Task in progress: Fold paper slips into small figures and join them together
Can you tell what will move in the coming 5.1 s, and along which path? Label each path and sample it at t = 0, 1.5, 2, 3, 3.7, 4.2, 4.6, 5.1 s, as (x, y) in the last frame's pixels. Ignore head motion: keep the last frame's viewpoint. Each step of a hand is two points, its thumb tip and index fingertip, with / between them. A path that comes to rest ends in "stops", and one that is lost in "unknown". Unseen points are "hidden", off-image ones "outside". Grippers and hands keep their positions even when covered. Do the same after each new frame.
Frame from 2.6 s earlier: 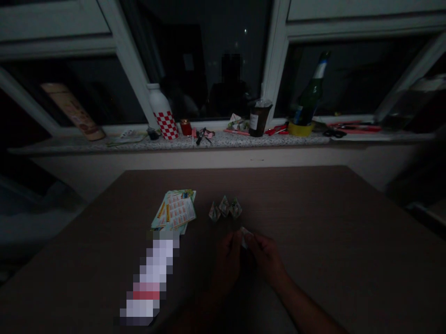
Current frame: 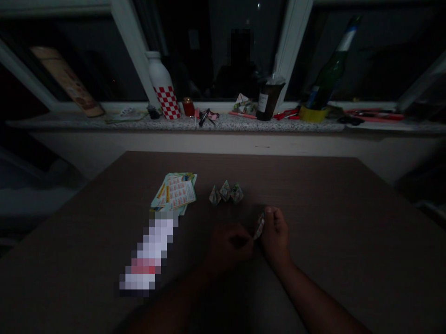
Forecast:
folded paper figure: hidden (242, 238) (243, 244) (242, 226) (240, 223) (238, 220) (235, 216) (237, 215)
left hand: (251, 242)/(250, 247) (245, 227)/(244, 237) (246, 233)/(242, 243) (241, 223)/(240, 234) (239, 221)/(237, 233) (236, 216)/(236, 227) (234, 214)/(234, 225) (233, 216)/(237, 223)

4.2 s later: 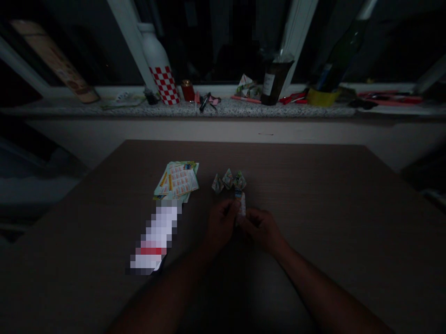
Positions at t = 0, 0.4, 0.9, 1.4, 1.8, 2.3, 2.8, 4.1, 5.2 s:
folded paper figure: (241, 207) (238, 203) (240, 202) (243, 201) (239, 199) (241, 202) (240, 206) (238, 206) (237, 196)
right hand: (237, 218)/(245, 230) (235, 219)/(241, 223) (241, 213)/(238, 206) (242, 213)/(238, 204) (242, 210)/(238, 208) (244, 209)/(242, 217) (244, 209)/(243, 219) (240, 217)/(234, 208) (242, 208)/(235, 206)

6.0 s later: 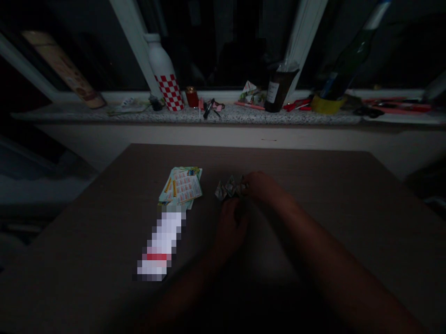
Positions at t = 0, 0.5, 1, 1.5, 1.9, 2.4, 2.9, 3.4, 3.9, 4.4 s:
folded paper figure: (243, 184) (245, 190) (249, 194) (245, 190) stops
green and white printed paper slip: (187, 188) (187, 188) (187, 188) (187, 188) (187, 188) (187, 188) (190, 185) (188, 191) (256, 210) (262, 239)
left hand: (245, 216)/(243, 201) (246, 215)/(243, 197) (249, 215)/(247, 195) (250, 218)/(248, 197) (250, 219)/(249, 198) (244, 220)/(247, 204) (198, 199)/(198, 187) (185, 186)/(186, 187) (255, 223)/(256, 220) (252, 227)/(249, 226)
right hand: (244, 190)/(243, 190) (246, 192)/(242, 192) (251, 195)/(245, 191) (246, 193)/(244, 195) (244, 192)/(243, 195) (252, 190)/(248, 192) (248, 198)/(244, 197) (257, 205)/(253, 205) (256, 229)/(255, 208) (263, 233)/(262, 222)

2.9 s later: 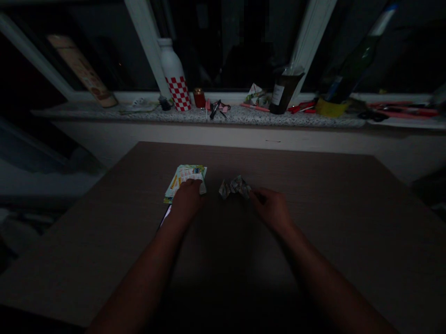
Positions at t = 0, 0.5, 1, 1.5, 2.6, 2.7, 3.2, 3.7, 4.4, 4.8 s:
green and white printed paper slip: (195, 182) (193, 187) (258, 205) (264, 234) stops
left hand: (202, 195)/(202, 184) (190, 182)/(191, 184) (257, 218)/(258, 216) (254, 223)/(251, 223) (251, 226)/(251, 229) stops
right hand: (251, 195)/(247, 195) (259, 203)/(255, 203) (258, 225)/(257, 205) (265, 229)/(264, 218) (262, 229)/(260, 219) stops

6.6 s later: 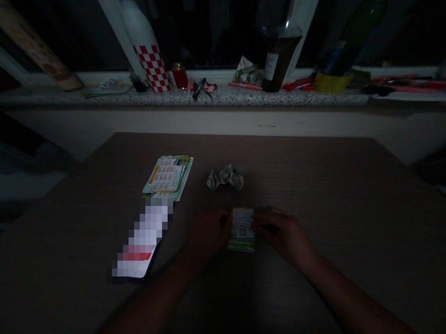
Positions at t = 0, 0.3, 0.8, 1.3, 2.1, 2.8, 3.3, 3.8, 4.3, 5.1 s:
green and white printed paper slip: (242, 229) (242, 229) (242, 230) (242, 222) (251, 216) (251, 215) (252, 222) (253, 214) (256, 226) (247, 219)
left hand: (232, 216)/(230, 221) (232, 217)/(229, 221) (232, 217)/(229, 221) (230, 213)/(231, 217) (240, 224)/(233, 203) (245, 227)/(248, 220) (248, 227)/(248, 227) (222, 210)/(224, 206) (252, 233)/(255, 234) (234, 213)/(233, 213)
right hand: (255, 229)/(251, 219) (256, 237)/(252, 218) (259, 246)/(253, 213) (258, 232)/(259, 199) (265, 220)/(268, 209) (264, 228)/(261, 224) (258, 232)/(257, 234) (266, 229)/(266, 232) (266, 225)/(266, 228) (268, 217)/(266, 206)

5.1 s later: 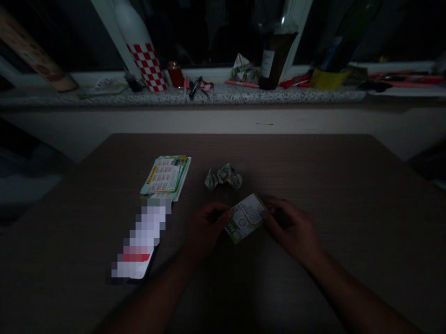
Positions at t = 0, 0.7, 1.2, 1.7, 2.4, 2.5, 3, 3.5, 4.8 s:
green and white printed paper slip: (245, 218) (249, 224) (249, 232) (253, 242) (254, 241) (254, 241) (254, 241) (252, 240) (247, 236)
left hand: (233, 212)/(232, 212) (237, 219)/(237, 214) (237, 216)/(236, 212) (247, 227)/(248, 224) (247, 231)/(249, 233) (247, 232)/(249, 233) (248, 233)/(250, 234) (247, 232)/(248, 234) (240, 219)/(239, 222)
right hand: (266, 215)/(264, 204) (271, 215)/(268, 216) (264, 243)/(259, 236) (251, 250)/(248, 224) (254, 236)/(255, 230) (254, 236)/(255, 231) (254, 236)/(255, 232) (254, 235)/(255, 231) (258, 220)/(256, 225)

